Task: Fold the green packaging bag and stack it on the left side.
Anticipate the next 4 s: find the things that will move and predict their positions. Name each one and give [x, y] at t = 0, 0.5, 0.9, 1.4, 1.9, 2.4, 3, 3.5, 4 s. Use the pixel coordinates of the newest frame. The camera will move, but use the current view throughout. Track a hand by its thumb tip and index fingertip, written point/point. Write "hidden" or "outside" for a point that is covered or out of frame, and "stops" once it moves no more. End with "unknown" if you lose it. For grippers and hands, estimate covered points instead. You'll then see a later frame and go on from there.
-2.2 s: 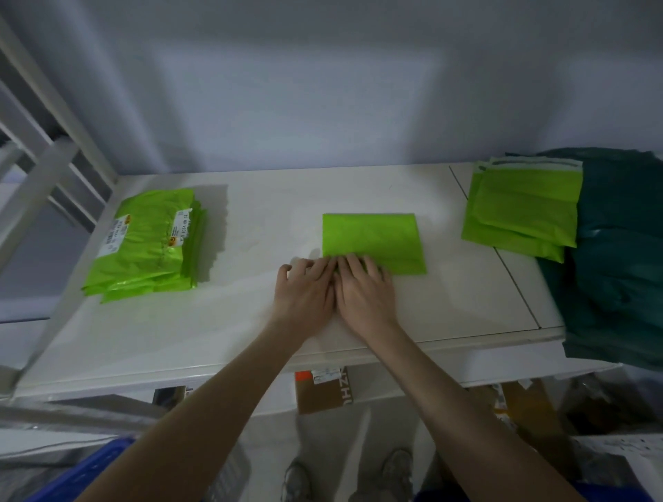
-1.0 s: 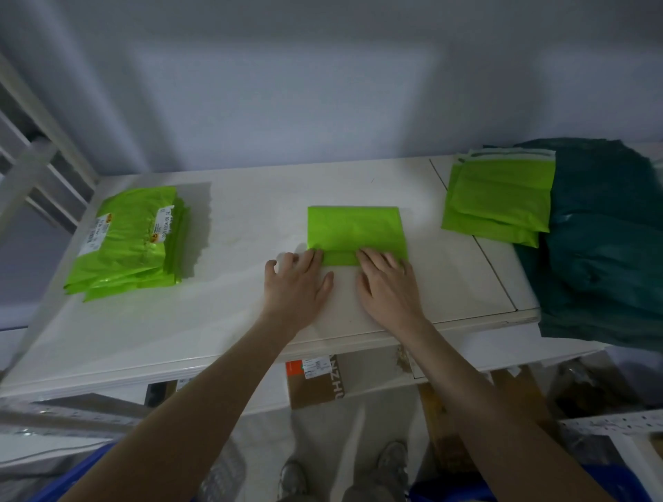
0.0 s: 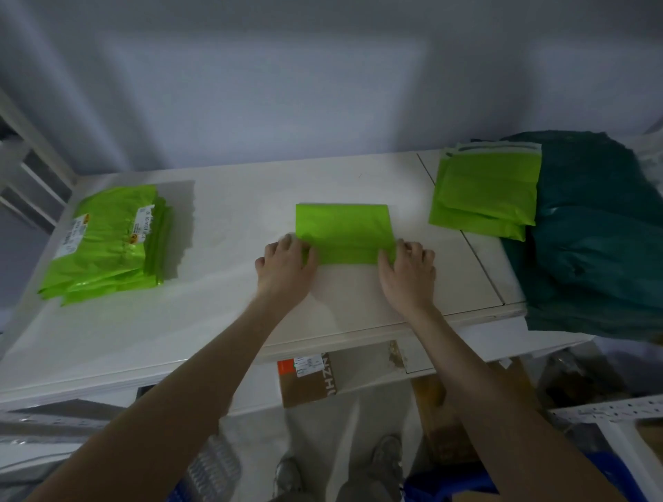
green plastic mailer bag: [344, 234] [339, 233] [276, 193] [118, 217] [121, 232] [131, 235] [106, 238] stops
green plastic mailer bag: [490, 183] [490, 183] [490, 183] [490, 183] [490, 183] [490, 183] [490, 183] [490, 183] [470, 194]
left hand: [311, 247]/[306, 245] [297, 237]/[273, 219] [231, 178]/[222, 166] [38, 211]/[39, 196] [113, 215]/[114, 190] [128, 226]/[124, 196] [171, 173]/[166, 137] [390, 137]/[391, 99] [477, 165]/[466, 138]
right hand: [383, 253]/[397, 248] [368, 235]/[384, 217] [291, 166]/[320, 136] [124, 215]/[136, 191] [134, 227]/[149, 211] [136, 228]/[144, 211] [234, 183]/[232, 170] [457, 147]/[459, 135] [547, 176]/[554, 163]

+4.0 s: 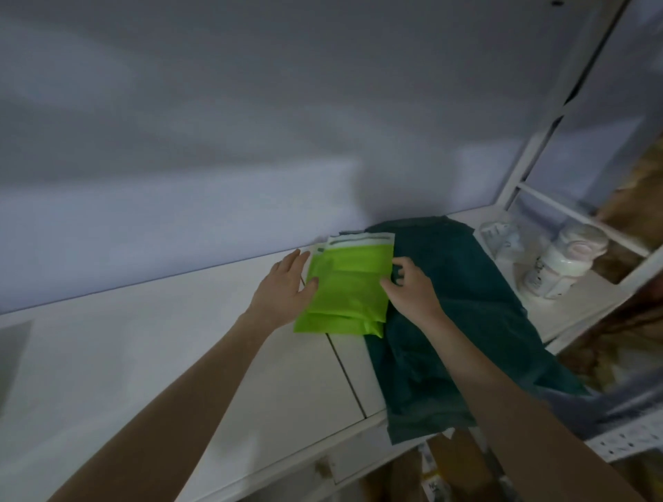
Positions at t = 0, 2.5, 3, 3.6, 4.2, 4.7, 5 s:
green plastic mailer bag: [350, 282] [215, 275] [244, 269] [241, 268] [219, 359] [214, 347] [223, 348]
green plastic mailer bag: hidden [269, 328] [341, 300] [340, 287] stops
left hand: [315, 276]/[306, 249] [158, 297]/[159, 298] [184, 273]/[187, 253] [170, 266]/[167, 240] [147, 378]/[140, 344] [151, 374]/[160, 346] [166, 391]/[172, 356]
right hand: [380, 277]/[389, 260] [239, 356]/[244, 320] [307, 317]/[318, 287] [261, 218]/[236, 231] [220, 350]/[239, 317] [187, 368]/[201, 349] [184, 391]/[201, 372]

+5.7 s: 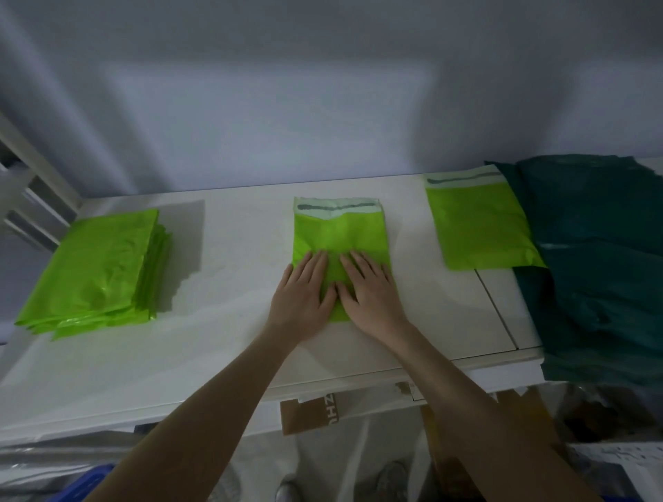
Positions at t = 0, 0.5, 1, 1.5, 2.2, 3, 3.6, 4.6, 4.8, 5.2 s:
green plastic mailer bag: [341, 259] [342, 261] [341, 261] [338, 263] [337, 268] [339, 265] [344, 241] [356, 271] stops
left hand: [335, 284]/[323, 252] [332, 288]/[323, 254] [339, 288]/[314, 245] [327, 226]/[324, 200] [333, 231]/[308, 204] [295, 247]/[296, 251] [283, 221]/[303, 226] [318, 248]/[316, 241] [320, 252]/[322, 234] [322, 262]/[328, 253]
right hand: [335, 279]/[342, 255] [347, 288]/[361, 252] [345, 284]/[365, 248] [358, 225]/[360, 202] [346, 235]/[367, 211] [379, 254]/[383, 246] [401, 223]/[387, 229] [388, 252]/[393, 234] [383, 252]/[384, 243] [381, 260]/[380, 251]

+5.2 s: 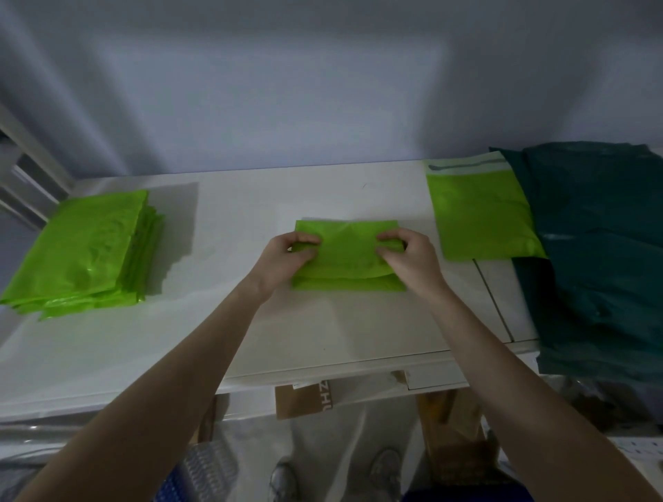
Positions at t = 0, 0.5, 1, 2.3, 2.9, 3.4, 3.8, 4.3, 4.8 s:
left hand: [315, 248]/[322, 239] [315, 255]/[324, 243] [315, 263]/[318, 248] [338, 247]/[333, 221] [340, 245]/[338, 218] [339, 246]/[333, 218] [319, 238]/[316, 206] [283, 290]/[300, 267] [300, 301]/[301, 286]
right hand: [375, 247]/[376, 238] [379, 255]/[380, 241] [380, 263]/[380, 250] [346, 247]/[363, 217] [348, 243]/[361, 216] [347, 244]/[363, 216] [344, 242]/[372, 203] [305, 297]/[312, 276] [313, 290]/[318, 280]

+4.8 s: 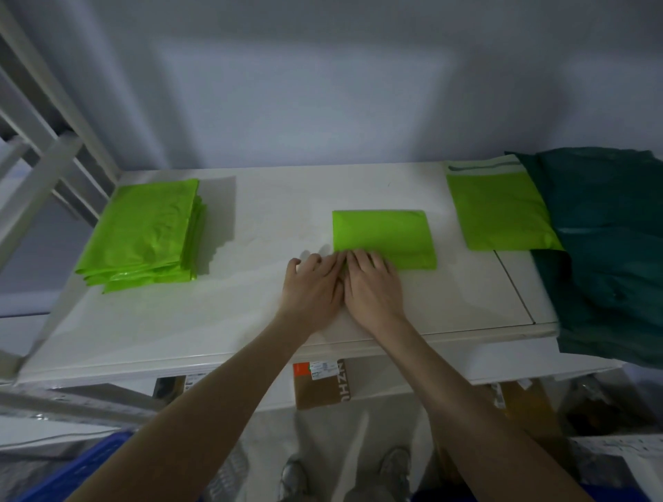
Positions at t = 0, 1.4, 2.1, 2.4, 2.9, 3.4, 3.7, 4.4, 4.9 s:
green plastic mailer bag: [383, 239] [389, 236] [388, 235] [391, 223] [377, 209] [313, 192] [241, 193] [155, 222] [159, 226]
left hand: [337, 283]/[335, 271] [370, 271]/[354, 252] [357, 239]/[342, 223] [367, 220]/[333, 205] [349, 167]/[343, 199] [278, 158]/[275, 172] [193, 163]/[185, 150] [129, 204]/[113, 190] [138, 212]/[140, 179]
right hand: [350, 272]/[351, 266] [423, 273]/[426, 254] [436, 251]/[443, 257] [424, 232]/[438, 228] [409, 183]/[425, 166] [347, 178]/[365, 169] [266, 178]/[274, 158] [159, 209]/[188, 186] [151, 221]/[162, 190]

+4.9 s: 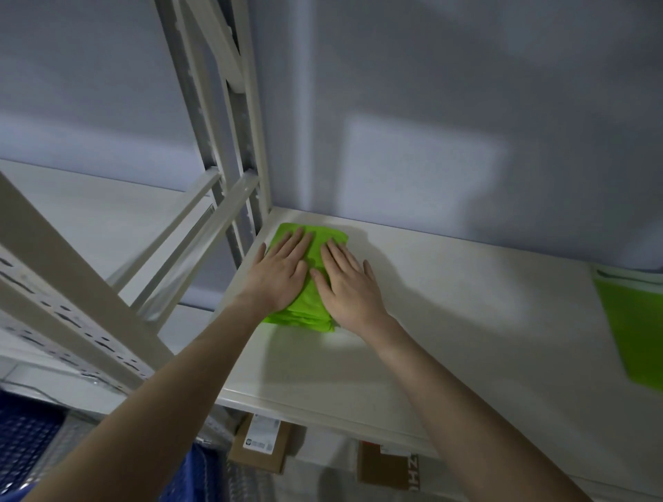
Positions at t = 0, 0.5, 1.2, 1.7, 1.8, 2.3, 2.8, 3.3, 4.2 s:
green plastic mailer bag: [637, 326] [637, 326] [637, 326] [637, 326] [637, 326] [637, 326] [635, 334] [620, 335] [584, 267]
left hand: [302, 257]/[309, 227] [307, 260]/[312, 230] [337, 233]/[337, 202] [516, 245]/[514, 205] [560, 252]/[557, 208] [655, 296]/[632, 264] [649, 321]/[618, 305] [650, 331]/[612, 327] [620, 294]/[604, 249]
right hand: [313, 269]/[324, 241] [316, 273]/[326, 244] [353, 254]/[359, 225] [546, 265]/[563, 226] [601, 273]/[625, 234] outside outside outside outside

